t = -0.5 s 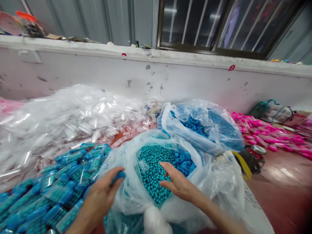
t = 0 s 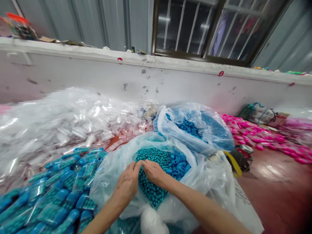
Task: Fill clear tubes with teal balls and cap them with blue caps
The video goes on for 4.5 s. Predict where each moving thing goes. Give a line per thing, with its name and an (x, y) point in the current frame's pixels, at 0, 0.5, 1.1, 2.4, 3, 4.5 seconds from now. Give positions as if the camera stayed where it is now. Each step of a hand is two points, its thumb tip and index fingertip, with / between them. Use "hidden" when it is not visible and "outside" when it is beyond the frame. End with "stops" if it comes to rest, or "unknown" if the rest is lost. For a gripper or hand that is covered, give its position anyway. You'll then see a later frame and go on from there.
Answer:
clear tube of teal balls: hidden hidden (157, 173) (153, 179) (151, 178) (155, 179)
left hand: (135, 174)/(142, 163) (149, 180)/(152, 179) (164, 173)/(162, 172) (157, 174)/(156, 174) (156, 175)/(156, 174) (154, 171)/(152, 167)
right hand: (145, 169)/(140, 166) (170, 172)/(168, 169) (172, 169)/(167, 162) (159, 172)/(158, 170) (161, 175)/(155, 165) (153, 187)/(152, 170)

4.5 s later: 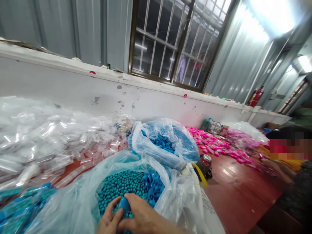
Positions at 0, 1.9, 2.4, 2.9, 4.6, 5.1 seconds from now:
clear plastic tube: hidden hidden (110, 206) (115, 209) (135, 214) (129, 212)
right hand: (120, 228)/(121, 203) (98, 197)/(95, 202) (113, 208)/(112, 207) (118, 214)/(117, 220) (143, 216)/(138, 208) (145, 178)/(143, 181)

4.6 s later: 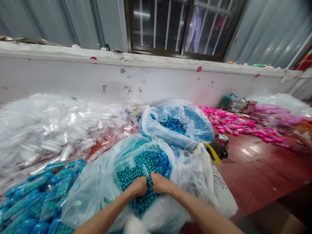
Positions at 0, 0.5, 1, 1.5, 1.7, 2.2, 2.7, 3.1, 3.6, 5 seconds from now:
clear plastic tube: (149, 184) (142, 182) (135, 179) (135, 183) (135, 187) (134, 191) (135, 189) (137, 192) (91, 192) hidden
blue cap: hidden hidden (142, 168) (138, 174) (138, 177) (136, 182) (137, 178) (136, 181) (98, 185) hidden
right hand: (155, 186)/(151, 179) (155, 157)/(154, 159) (145, 167)/(141, 166) (142, 174)/(137, 173) (143, 176)/(138, 177) (142, 185)/(135, 184) (137, 187)/(134, 175) (133, 202)/(134, 175) (138, 194)/(137, 173) (148, 169)/(141, 166)

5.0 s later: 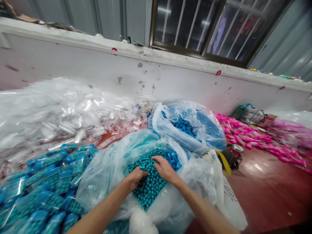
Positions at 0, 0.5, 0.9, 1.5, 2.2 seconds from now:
blue cap: hidden (165, 173) (160, 172) (149, 170) (147, 174)
left hand: (150, 173)/(151, 173) (148, 172)/(147, 174) (144, 168)/(143, 174) (149, 174)/(149, 169) (149, 175)/(149, 169)
right hand: (156, 165)/(150, 161) (168, 170)/(167, 174) (163, 170)/(160, 170) (152, 171)/(153, 177) (152, 176)/(149, 180)

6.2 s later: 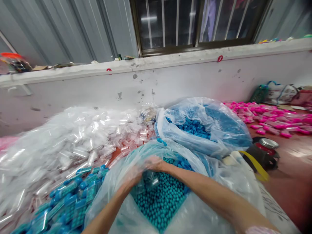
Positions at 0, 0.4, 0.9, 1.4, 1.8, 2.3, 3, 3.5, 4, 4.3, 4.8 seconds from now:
clear plastic tube: hidden (161, 201) hidden hidden hidden (160, 202) (162, 204) (170, 206) (164, 211) stops
blue cap: hidden hidden hidden hidden hidden hidden hidden hidden hidden (179, 185) (165, 196)
bunch of empty clear tubes: (148, 178) (147, 194) (147, 194) (147, 194) (147, 194) (142, 190) (132, 190) (139, 201) stops
left hand: (145, 171)/(147, 170) (147, 189)/(149, 178) (160, 196)/(159, 182) (162, 229)/(166, 226) (168, 205)/(172, 201) (166, 206)/(166, 201) (165, 201)/(165, 200) (172, 202)/(171, 201) (166, 206)/(166, 203) (162, 208)/(163, 206) (165, 207)/(164, 206)
right hand: (145, 164)/(145, 166) (170, 176)/(166, 170) (163, 200)/(162, 205) (180, 194)/(175, 191) (170, 193)/(168, 193) (152, 167)/(150, 165) (157, 168)/(154, 169) (181, 203)/(177, 206) (177, 182)/(177, 185) (175, 186)/(172, 183) (175, 196)/(171, 198)

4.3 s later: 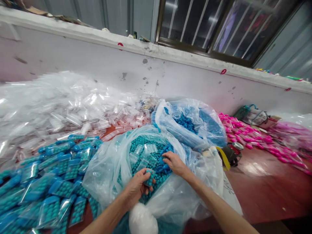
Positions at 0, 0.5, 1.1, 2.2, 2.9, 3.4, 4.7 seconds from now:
clear plastic tube: (149, 177) (150, 177) (151, 178) (151, 174) (88, 159) hidden hidden
blue cap: (166, 162) (153, 168) (153, 170) (150, 166) (94, 154) hidden hidden
left hand: (152, 172)/(151, 173) (154, 172)/(152, 174) (154, 171)/(152, 164) unknown
right hand: (162, 162)/(160, 160) (161, 169)/(157, 170) (158, 169)/(155, 173) (147, 190)/(149, 160) (150, 179)/(147, 174) (144, 167)/(139, 165) (147, 180)/(144, 182)

